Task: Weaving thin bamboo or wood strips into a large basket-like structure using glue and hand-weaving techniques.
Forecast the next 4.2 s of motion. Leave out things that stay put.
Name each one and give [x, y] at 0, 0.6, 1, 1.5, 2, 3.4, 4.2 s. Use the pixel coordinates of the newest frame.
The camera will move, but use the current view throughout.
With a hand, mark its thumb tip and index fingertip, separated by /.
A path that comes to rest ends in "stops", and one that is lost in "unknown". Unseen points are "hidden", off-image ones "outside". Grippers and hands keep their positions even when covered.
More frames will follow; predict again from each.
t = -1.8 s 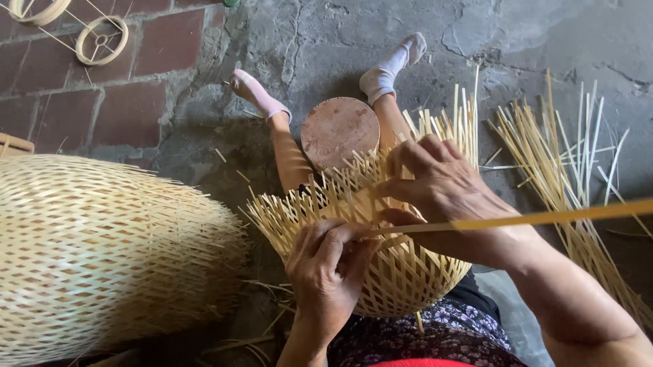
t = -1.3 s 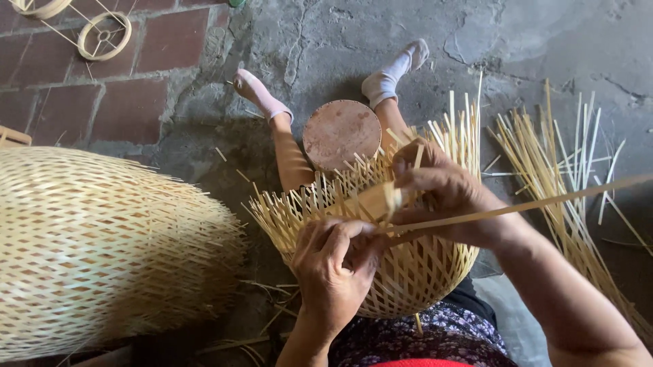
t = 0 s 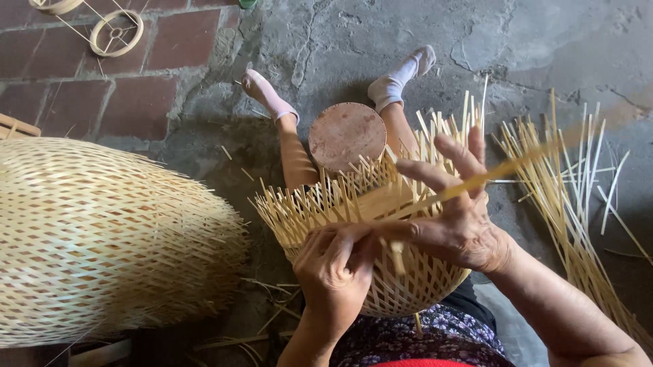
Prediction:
unfinished woven bamboo basket: [380, 226] [384, 225] [387, 223] [386, 225] [386, 226] [413, 227] [372, 230]
long thin bamboo strip: [495, 173] [528, 121] [513, 169] [513, 158] [482, 167] [565, 140] [487, 160]
left hand: [375, 232]/[366, 225] [372, 223]/[366, 222] [376, 226]/[369, 227] [368, 214]/[359, 211] [316, 225]/[308, 206] [401, 220]/[401, 204] unknown
right hand: [377, 234]/[376, 222] [430, 192]/[428, 177] [429, 198]/[419, 202] [425, 204]/[428, 200] [419, 205]/[431, 197] [426, 200]/[420, 179] [469, 183]/[440, 187]

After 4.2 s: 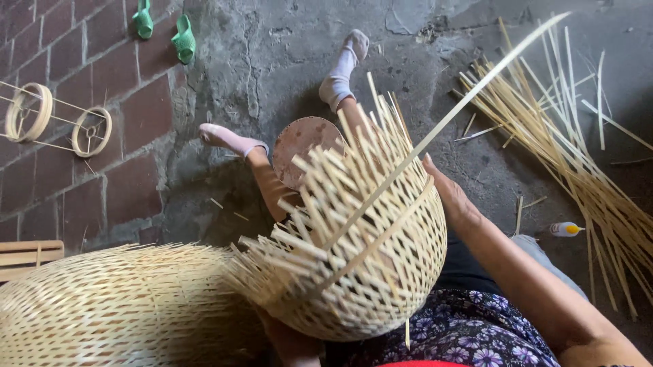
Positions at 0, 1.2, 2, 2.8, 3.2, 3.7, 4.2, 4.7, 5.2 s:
unfinished woven bamboo basket: [352, 240] [385, 203] [311, 264] [304, 269] [307, 267] [309, 266] [300, 271] [310, 269] [301, 270]
long thin bamboo strip: [439, 129] [443, 153] [358, 224] [345, 221] [347, 220] [368, 237] [345, 206] [340, 203] [392, 311]
right hand: [427, 161]/[406, 171] [472, 127]/[454, 128] [330, 264]/[320, 261] [291, 287]/[291, 266] [303, 291]/[306, 270] [328, 284]/[300, 286] [322, 310]/[297, 305] [321, 299]/[303, 297] [305, 287]/[288, 268]

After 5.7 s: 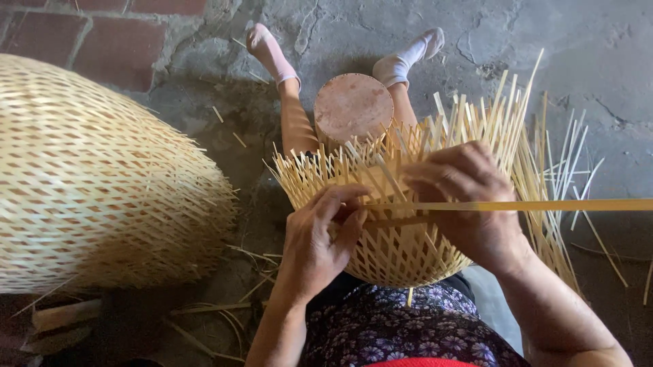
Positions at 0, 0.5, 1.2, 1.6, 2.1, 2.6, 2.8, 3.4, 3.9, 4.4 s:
unfinished woven bamboo basket: [400, 199] [421, 191] [443, 192] [444, 196] [431, 202] [432, 200] [434, 199] [437, 200] [439, 205] [425, 196]
long thin bamboo strip: [505, 206] [572, 156] [605, 148] [590, 189] [570, 200] [561, 208] [560, 221] [557, 239] [536, 253] [548, 194]
left hand: [365, 212]/[366, 192] [392, 199]/[393, 170] [423, 201]/[424, 157] [427, 204]/[421, 146] [416, 211]/[400, 178] [410, 217]/[403, 207] [408, 212]/[405, 191] [416, 217]/[419, 205] [421, 217]/[408, 171] [396, 211]/[375, 166]
right hand: [409, 186]/[412, 173] [460, 163]/[474, 151] [483, 170]/[494, 156] [439, 185]/[447, 151] [437, 197]/[449, 180] [428, 192]/[440, 179] [438, 184]/[442, 169] [445, 188]/[450, 159] [422, 220]/[425, 183] [470, 235]/[477, 232]

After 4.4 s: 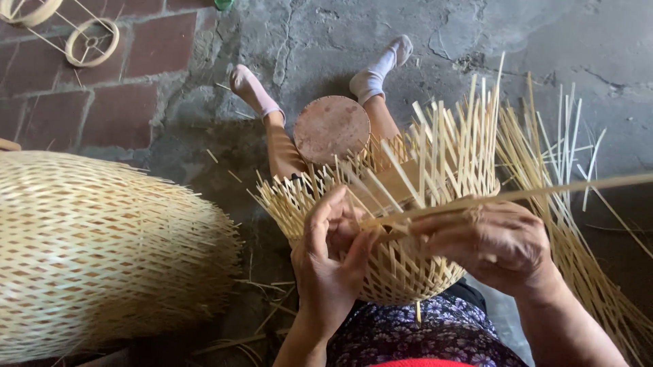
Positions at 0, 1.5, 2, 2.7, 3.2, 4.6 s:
unfinished woven bamboo basket: [388, 214] [393, 210] [382, 215] [379, 220] stops
long thin bamboo strip: [505, 197] [498, 149] [499, 150] [507, 157] [503, 180] [487, 173]
left hand: [369, 230]/[338, 191] [376, 226]/[362, 218] [382, 230]/[360, 208] [384, 229]/[358, 214] [385, 231]/[348, 209] [365, 233]/[338, 209]
right hand: [434, 249]/[437, 246] [385, 197]/[388, 188] [398, 197]/[402, 191] [380, 204]/[385, 190] [366, 213]/[371, 202] [511, 181]/[525, 173]

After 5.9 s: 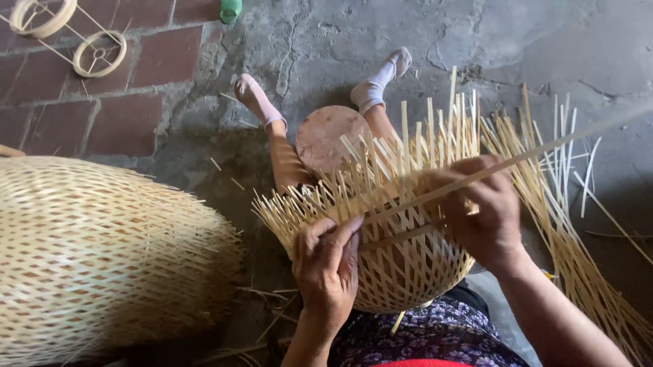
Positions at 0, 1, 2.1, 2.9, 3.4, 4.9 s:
long thin bamboo strip: [500, 166] [489, 198] [483, 112] [501, 124] stops
left hand: [354, 234]/[349, 219] [361, 235]/[356, 230] [360, 227]/[351, 231] [354, 214]/[344, 216] [366, 224]/[368, 222] [361, 230]/[354, 218]
right hand: [437, 191]/[436, 177] [374, 211]/[379, 185] [393, 231]/[390, 221] [395, 199]/[399, 195] [390, 201]/[393, 197] [453, 196]/[453, 174]

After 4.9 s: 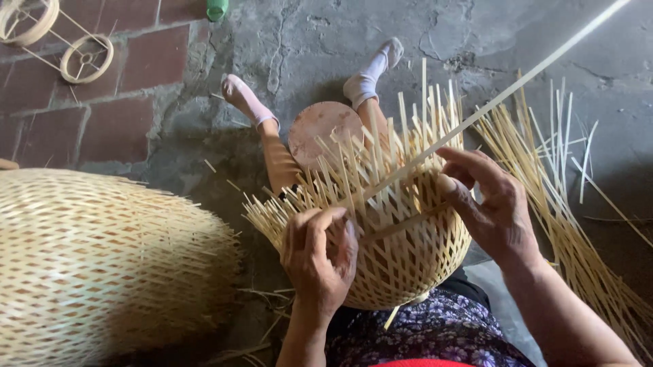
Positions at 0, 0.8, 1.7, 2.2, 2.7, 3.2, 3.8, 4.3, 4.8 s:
long thin bamboo strip: [485, 109] [496, 132] [488, 155] [503, 114] [414, 180] [416, 173] [419, 175] [420, 175] [521, 119]
left hand: [348, 223]/[338, 212] [347, 224]/[336, 215] [348, 226]/[336, 217] [346, 223]/[336, 216] [359, 224]/[353, 207] [374, 223]/[356, 206] [371, 225]/[375, 215] [371, 220]/[364, 209] [368, 220]/[360, 208]
right hand: [441, 182]/[439, 160] [388, 186]/[385, 164] [388, 194]/[393, 183] [412, 175]/[418, 163] [404, 184]/[418, 182] [403, 181]/[420, 177] [405, 182]/[420, 178] [407, 184]/[421, 178] [413, 178]/[417, 164]

